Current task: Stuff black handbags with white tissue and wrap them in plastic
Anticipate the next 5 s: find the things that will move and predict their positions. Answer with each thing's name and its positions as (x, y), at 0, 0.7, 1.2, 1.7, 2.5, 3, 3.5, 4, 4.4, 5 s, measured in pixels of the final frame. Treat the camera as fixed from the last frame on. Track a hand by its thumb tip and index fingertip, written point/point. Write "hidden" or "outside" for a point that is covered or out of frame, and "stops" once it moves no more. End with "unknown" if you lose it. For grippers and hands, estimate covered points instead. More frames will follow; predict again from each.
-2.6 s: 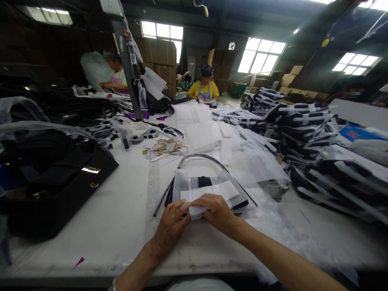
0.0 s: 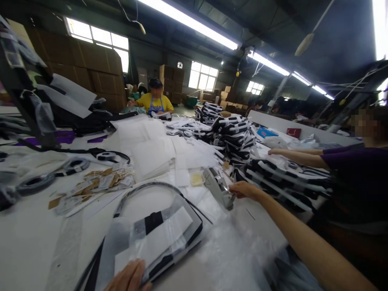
black handbag wrapped in white sheet: hidden (145, 248) (149, 248) (148, 245) (144, 245) (151, 244) (155, 246) (157, 251) stops
strip of clear tape: hidden hidden hidden hidden (190, 277) (190, 277) (190, 277) (190, 277) (199, 259) (183, 236)

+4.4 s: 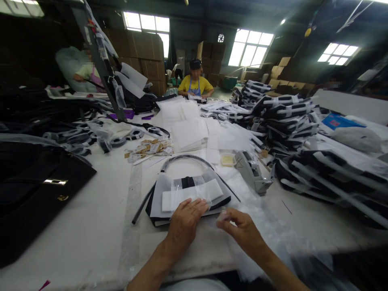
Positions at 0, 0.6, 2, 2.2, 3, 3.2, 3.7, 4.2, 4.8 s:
black handbag wrapped in white sheet: (188, 196) (188, 197) (184, 197) (184, 194) (182, 197) (180, 187) stops
strip of clear tape: (222, 218) (209, 199) hidden hidden hidden hidden hidden hidden hidden
left hand: (196, 214)/(209, 206) (197, 222)/(209, 212) (211, 225)/(211, 208) (209, 223)/(210, 207) (208, 207)/(206, 201) (169, 177)/(173, 170) (153, 152)/(152, 150) stops
right hand: (216, 223)/(219, 228) (201, 193)/(204, 195) (181, 178)/(181, 168) (181, 175)/(181, 169) (180, 168)/(180, 165) (179, 162)/(179, 160) (187, 170)/(184, 168) (179, 170)/(175, 168) (187, 174)/(182, 172)

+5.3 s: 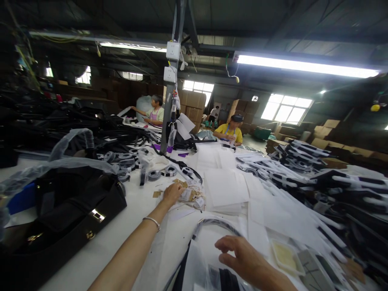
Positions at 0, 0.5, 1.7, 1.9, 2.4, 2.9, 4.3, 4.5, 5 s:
white and brown hang tag: (182, 188) hidden (213, 238) (233, 251) (235, 279) (202, 232) (204, 237) (196, 231) (188, 230)
right hand: (224, 257)/(216, 249) (234, 259)/(227, 249) (220, 238)/(218, 242) (224, 239)/(220, 240) (235, 239)/(239, 253) (228, 214)/(233, 226) unknown

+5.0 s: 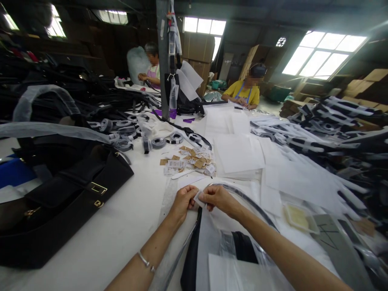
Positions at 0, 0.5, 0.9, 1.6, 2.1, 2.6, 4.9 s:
black handbag wrapped in white sheet: (241, 261) (241, 261) (241, 261) (241, 261) (241, 261) (233, 265) (244, 285)
white and brown hang tag: (199, 199) (203, 197) (203, 196) (192, 194) (197, 205) (249, 251) (249, 251)
coiled strap wrapped in plastic: hidden hidden hidden (159, 142) (159, 142) (159, 142) (242, 205)
left hand: (199, 189)/(198, 193) (200, 194)/(201, 190) (199, 196)/(194, 200) (181, 188)/(179, 192) (175, 199)/(172, 197) (218, 250)/(225, 226) (227, 188)/(223, 189)
right hand: (197, 197)/(203, 200) (199, 196)/(203, 195) (203, 194)/(204, 194) (201, 200)/(202, 199) (222, 192)/(218, 186) outside/(266, 252) outside

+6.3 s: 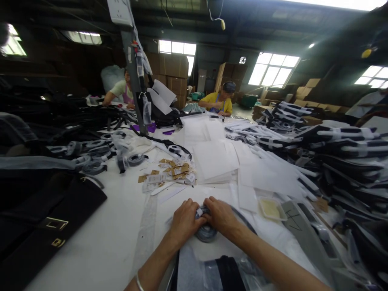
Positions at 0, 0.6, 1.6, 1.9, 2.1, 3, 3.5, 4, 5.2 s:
coiled strap wrapped in plastic: (206, 226) (198, 236) (204, 226) (203, 228) (205, 228) (197, 223) (201, 221) (201, 224) (204, 229)
narrow white wrapping strip: (173, 194) (164, 193) (214, 213) (214, 234) (210, 231) (204, 228) (194, 199) (197, 202) (199, 209)
left hand: (204, 219)/(200, 213) (204, 214)/(207, 206) (198, 213)/(199, 209) (197, 213)/(199, 207) (200, 213)/(201, 208) (202, 204)/(196, 210) (197, 198)/(192, 200) (195, 199)/(195, 202) (201, 215)/(198, 208)
right hand: (208, 216)/(207, 209) (172, 192)/(169, 193) (209, 216)/(212, 215) (212, 224)/(210, 230) (207, 218)/(206, 222) (202, 216)/(202, 219) (205, 215)/(200, 215) (199, 205)/(199, 207) (201, 211)/(203, 206)

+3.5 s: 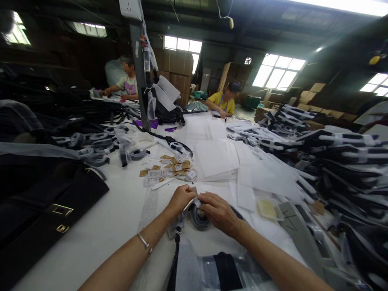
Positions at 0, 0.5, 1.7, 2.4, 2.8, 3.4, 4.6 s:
coiled strap wrapped in plastic: (200, 215) (199, 219) (202, 224) (199, 222) stops
narrow white wrapping strip: (193, 195) (197, 198) (198, 205) (199, 210) stops
left hand: (196, 195)/(191, 196) (194, 195)/(194, 198) (199, 210)/(197, 204) (198, 207)/(195, 203) (201, 211)/(196, 205) (202, 211)/(197, 206) (204, 212)/(196, 208)
right hand: (203, 210)/(199, 210) (198, 201)/(198, 203) (200, 206)/(202, 202) (203, 211)/(197, 209) (204, 214)/(195, 208) (251, 208)/(243, 199) outside

